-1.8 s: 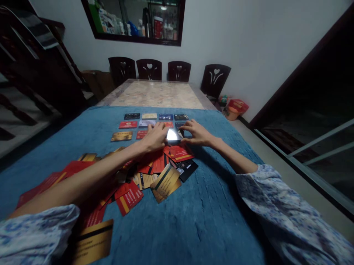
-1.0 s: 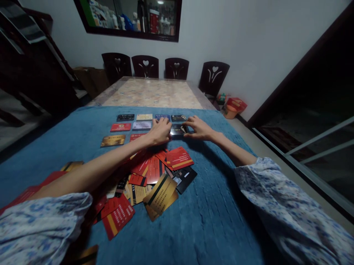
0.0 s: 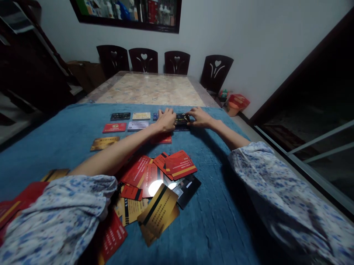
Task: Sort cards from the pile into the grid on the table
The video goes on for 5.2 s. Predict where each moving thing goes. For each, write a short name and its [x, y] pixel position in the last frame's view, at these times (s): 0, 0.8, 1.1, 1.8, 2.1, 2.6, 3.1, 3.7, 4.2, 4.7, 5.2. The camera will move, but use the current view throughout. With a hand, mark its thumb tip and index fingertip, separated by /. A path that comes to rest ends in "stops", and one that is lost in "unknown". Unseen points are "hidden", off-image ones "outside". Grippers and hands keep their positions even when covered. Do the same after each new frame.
left hand: [174, 125]/[176, 119] [175, 120]/[175, 118] [175, 121]/[175, 118] [174, 123]/[175, 118] [173, 123]/[174, 118] [172, 122]/[174, 117] [169, 121]/[173, 118] [168, 125]/[172, 121] [165, 135]/[169, 130] [168, 151]/[172, 147] [180, 176]/[176, 170]
right hand: [187, 125]/[183, 116] [187, 120]/[184, 115] [187, 120]/[182, 115] [184, 122]/[184, 120] [186, 121]/[183, 119] [187, 121]/[181, 113] [189, 122]/[184, 113] [193, 125]/[187, 120] [191, 139]/[186, 136] [185, 158]/[182, 157] [185, 173]/[179, 165]

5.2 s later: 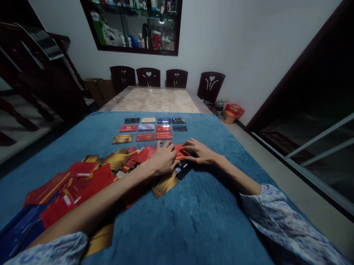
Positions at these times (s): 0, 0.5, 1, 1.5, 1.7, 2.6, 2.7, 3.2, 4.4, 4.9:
red card with gold stripe: [180, 152] [180, 152] [180, 150] [178, 148] [177, 148] [177, 147] [176, 146] [169, 135] [165, 134] [165, 134]
left hand: [179, 160]/[176, 157] [177, 159]/[173, 160] [170, 150]/[172, 154] [166, 150]/[176, 143] [167, 151]/[175, 144] [168, 152]/[172, 141] [167, 151]/[171, 143] [158, 141]/[162, 135] [156, 139]/[159, 138] [157, 140]/[160, 137]
right hand: [183, 159]/[179, 154] [185, 158]/[180, 154] [188, 147]/[183, 148] [187, 149]/[181, 143] [186, 150]/[180, 141] [183, 152]/[178, 140] [182, 151]/[178, 140] [174, 141]/[172, 133] [170, 139]/[170, 136] [171, 140]/[171, 136]

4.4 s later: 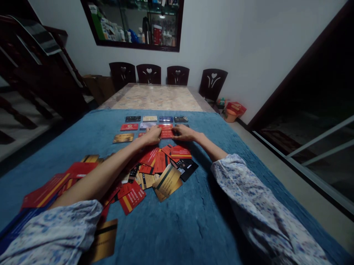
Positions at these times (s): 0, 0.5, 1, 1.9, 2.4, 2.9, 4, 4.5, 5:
gold card with black stripe: [168, 180] [168, 180] [168, 180] [168, 180] [168, 180] [168, 180] [166, 180] [167, 179] [164, 171]
left hand: [158, 138]/[161, 137] [158, 139]/[161, 136] [158, 140]/[162, 135] [159, 138]/[161, 138] [159, 142]/[162, 138] [160, 153]/[164, 149] [159, 180]/[163, 178] [165, 197]/[164, 189] [160, 184]/[160, 180]
right hand: [172, 138]/[173, 135] [173, 139]/[173, 135] [173, 139]/[173, 135] [174, 139]/[172, 133] [178, 139]/[174, 135] [176, 148]/[172, 146] [173, 179]/[163, 177] [173, 180]/[162, 175] [170, 176]/[164, 165]

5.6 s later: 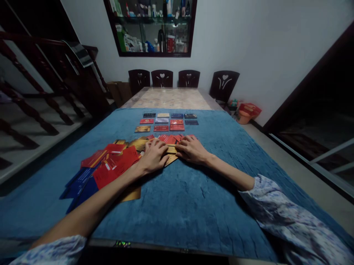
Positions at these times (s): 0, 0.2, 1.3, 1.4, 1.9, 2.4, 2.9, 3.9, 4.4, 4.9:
gold card with black stripe: [171, 149] [171, 149] [169, 140] [170, 140] [169, 136] [169, 132] [167, 135] [165, 137] [163, 136] [159, 134]
left hand: [168, 155]/[169, 152] [167, 154]/[169, 150] [158, 141]/[166, 137] [159, 141]/[165, 138] [158, 140]/[163, 140] [157, 135]/[162, 133] [158, 136]/[161, 134] [154, 142]/[159, 135] [155, 142]/[159, 133] [150, 140]/[154, 132]
right hand: [175, 154]/[174, 149] [175, 154]/[176, 150] [177, 141]/[172, 137] [177, 141]/[173, 136] [176, 136]/[174, 136] [171, 128]/[168, 127] [162, 135]/[161, 132] [172, 142]/[165, 132] [169, 142]/[166, 132] [163, 140]/[162, 131]

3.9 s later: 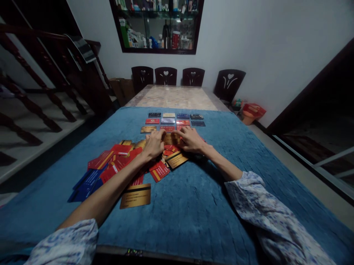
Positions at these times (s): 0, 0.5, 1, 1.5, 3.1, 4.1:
gold card with black stripe: [171, 138] [169, 137] [164, 134] [154, 129] [149, 128] hidden
left hand: [161, 143]/[166, 136] [162, 143]/[166, 134] [157, 140]/[161, 132] [147, 133]/[151, 128] [141, 134]/[146, 132] [152, 133]/[157, 129]
right hand: [180, 143]/[172, 133] [176, 143]/[173, 133] [170, 141]/[169, 132] [160, 134]/[160, 128] [155, 133]/[156, 131] [179, 130]/[176, 129]

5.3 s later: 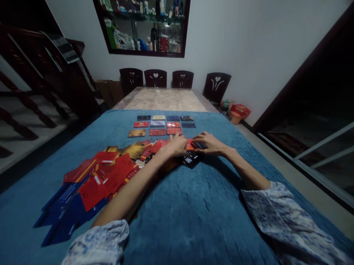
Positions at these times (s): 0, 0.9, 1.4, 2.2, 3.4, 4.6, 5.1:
red card with gold stripe: [191, 144] [191, 146] [190, 144] [189, 143] [188, 139] [179, 129] [175, 128]
left hand: [184, 150]/[186, 150] [183, 151]/[182, 154] [184, 143]/[184, 148] [180, 141]/[183, 144] [178, 139]/[185, 134] [170, 134]/[175, 126] [167, 133]/[170, 129]
right hand: [195, 151]/[190, 145] [195, 152]/[193, 151] [197, 144]/[193, 147] [196, 140]/[191, 138] [194, 143]/[189, 133] [186, 133]/[184, 124] [182, 132]/[180, 126]

